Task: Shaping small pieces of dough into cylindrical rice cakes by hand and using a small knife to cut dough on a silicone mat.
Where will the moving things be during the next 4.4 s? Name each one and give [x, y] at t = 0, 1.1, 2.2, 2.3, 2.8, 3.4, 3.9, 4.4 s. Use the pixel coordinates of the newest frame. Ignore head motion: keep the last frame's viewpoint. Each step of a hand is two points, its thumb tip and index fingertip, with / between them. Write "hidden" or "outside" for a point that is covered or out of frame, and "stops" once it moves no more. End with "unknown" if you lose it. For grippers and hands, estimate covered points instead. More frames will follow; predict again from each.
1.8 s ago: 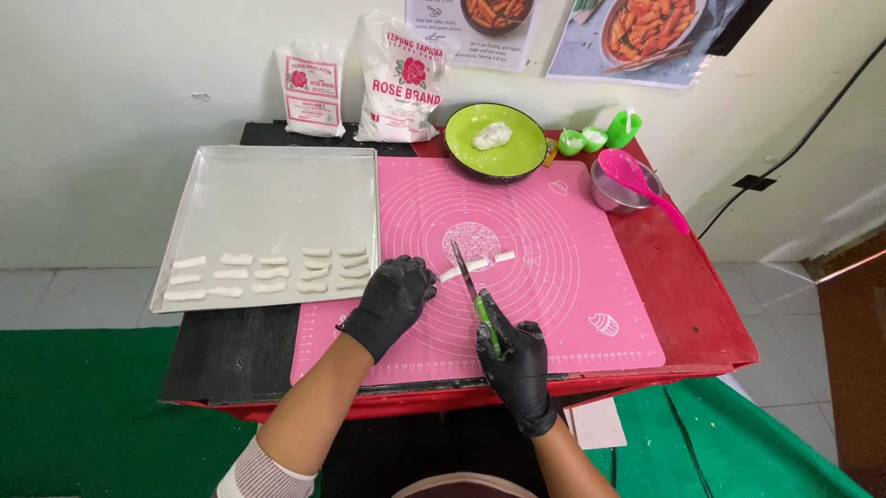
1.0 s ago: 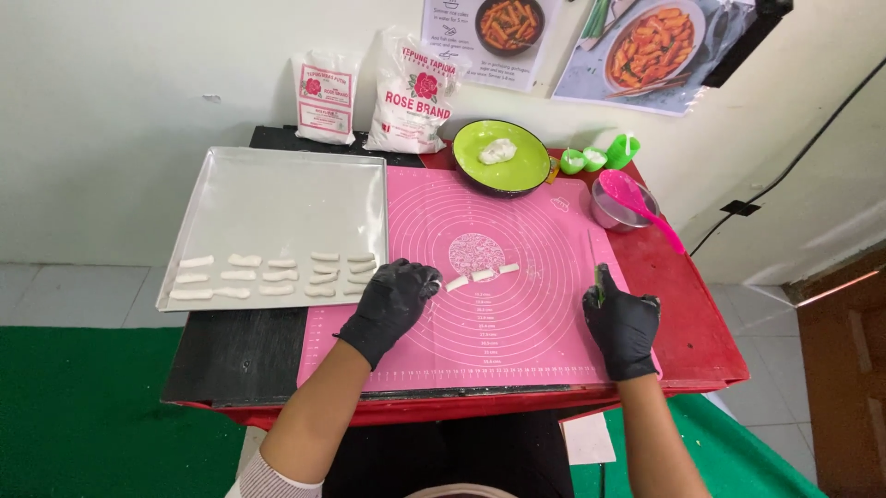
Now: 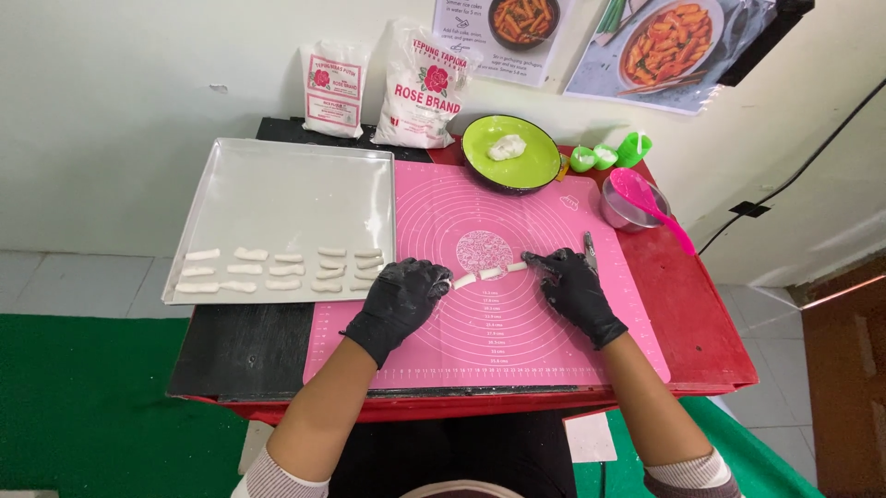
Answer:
small white dough piece: [518, 266] [526, 287] [536, 314] [535, 310] [530, 293] [530, 294] [536, 309] [542, 324]
right hand: [530, 280]/[526, 257] [543, 312]/[526, 285] [552, 352]/[547, 314] [540, 356]/[532, 315] [532, 271]/[526, 247] [539, 309]/[534, 277] [520, 331]/[521, 290] [571, 351]/[572, 313]

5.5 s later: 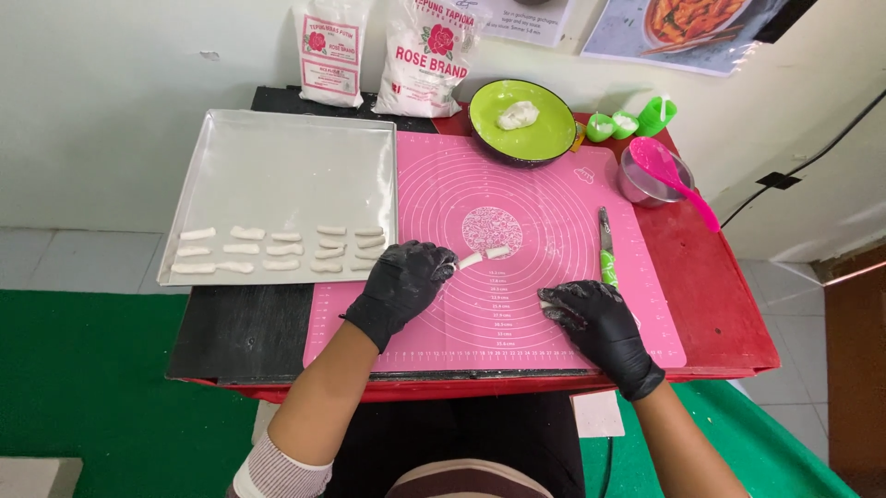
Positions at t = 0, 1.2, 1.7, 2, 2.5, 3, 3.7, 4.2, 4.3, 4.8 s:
small white dough piece: [548, 304] [426, 171] [317, 196] [300, 213] [288, 223] [290, 225] [283, 226] stops
left hand: [452, 274]/[450, 258] [473, 289]/[463, 281] [482, 291]/[473, 287] [482, 294]/[471, 291] [486, 290]/[475, 286] [485, 288]/[477, 285] [480, 288]/[475, 286] [476, 286]/[473, 284] stops
right hand: [551, 315]/[543, 297] [415, 187]/[412, 174] [321, 188]/[313, 184] [304, 209]/[292, 209] [294, 221]/[287, 223] [296, 217]/[300, 226] [290, 223]/[298, 226] stops

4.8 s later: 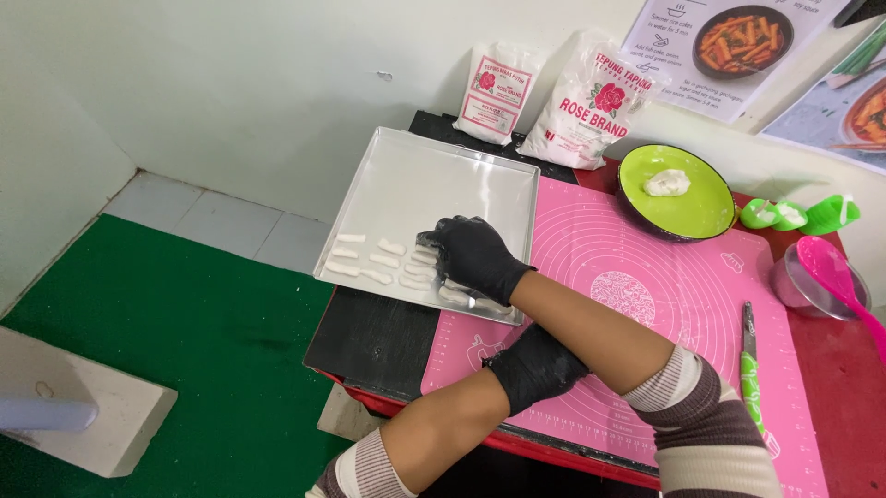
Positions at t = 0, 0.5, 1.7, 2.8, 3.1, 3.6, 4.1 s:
left hand: [602, 355]/[596, 353] [604, 354]/[600, 354] [576, 317]/[570, 307] [573, 314]/[569, 300] [574, 310]/[573, 305] [576, 313]/[574, 306] [577, 321]/[573, 305]
right hand: [437, 250]/[432, 249] [442, 242]/[432, 225] [629, 338]/[618, 306] [613, 385]/[618, 334] [638, 429]/[645, 371] [641, 454]/[647, 386] [610, 388]/[617, 331]

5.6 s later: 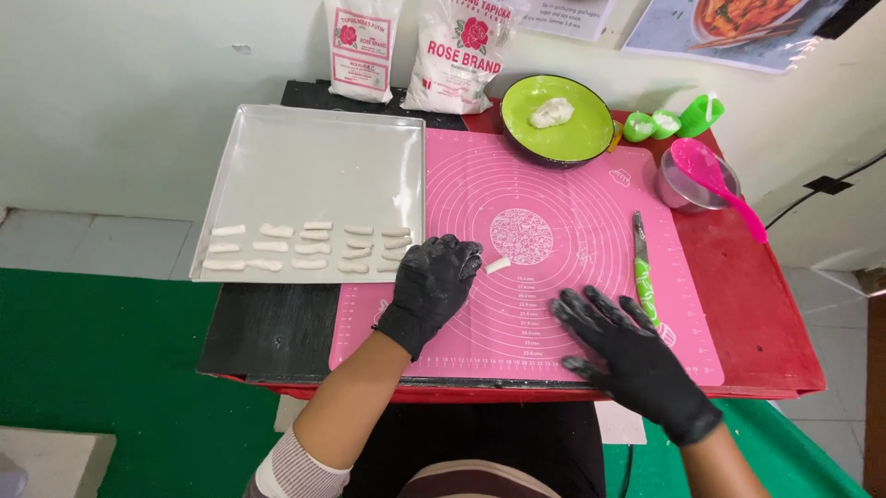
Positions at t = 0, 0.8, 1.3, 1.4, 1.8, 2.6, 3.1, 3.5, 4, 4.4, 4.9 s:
small white dough piece: hidden hidden [559, 314] [559, 315] [557, 311] [505, 214] [308, 195] [278, 207] [290, 215] [288, 219] [282, 219]
left hand: [472, 257]/[475, 248] [479, 263]/[472, 247] [480, 264]/[474, 250] [480, 264]/[474, 250] [480, 263]/[475, 252] [476, 275]/[465, 269] [449, 299]/[456, 298] [446, 298]/[447, 305] [441, 304]/[449, 303] stops
right hand: [563, 364]/[551, 307] [536, 358]/[524, 300] [569, 327]/[546, 299] [566, 325]/[545, 305] [558, 315]/[546, 301] [513, 204]/[502, 200] [305, 180]/[299, 194] [282, 201]/[272, 220] [298, 206]/[285, 208] [295, 211]/[284, 210] [289, 220]/[290, 220]

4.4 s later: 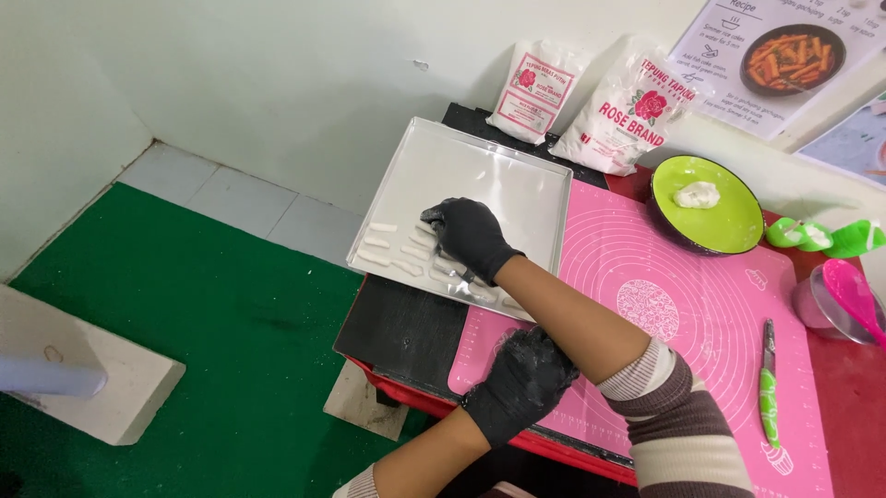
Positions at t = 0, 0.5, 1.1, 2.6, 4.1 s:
left hand: [571, 357]/[580, 355] [569, 357]/[576, 355] [569, 355]/[570, 354] [567, 357]/[570, 340] [566, 351]/[570, 333]
right hand: [437, 223]/[425, 218] [433, 230]/[431, 230] [447, 221]/[427, 207] [636, 345]/[632, 317] [636, 338]/[637, 315]

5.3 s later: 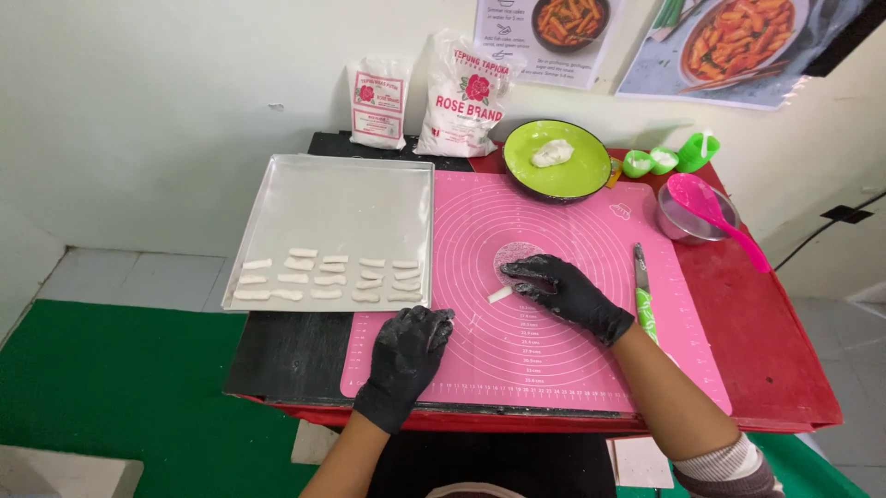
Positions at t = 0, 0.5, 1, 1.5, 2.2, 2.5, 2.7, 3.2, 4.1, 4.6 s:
right hand: [510, 290]/[503, 270] [530, 279]/[527, 253] [539, 271]/[531, 253] [529, 281]/[524, 261] [534, 273]/[527, 254] [522, 296]/[503, 271] [504, 312]/[488, 279] [499, 348]/[497, 305] [505, 340]/[500, 303] [519, 371]/[509, 330]

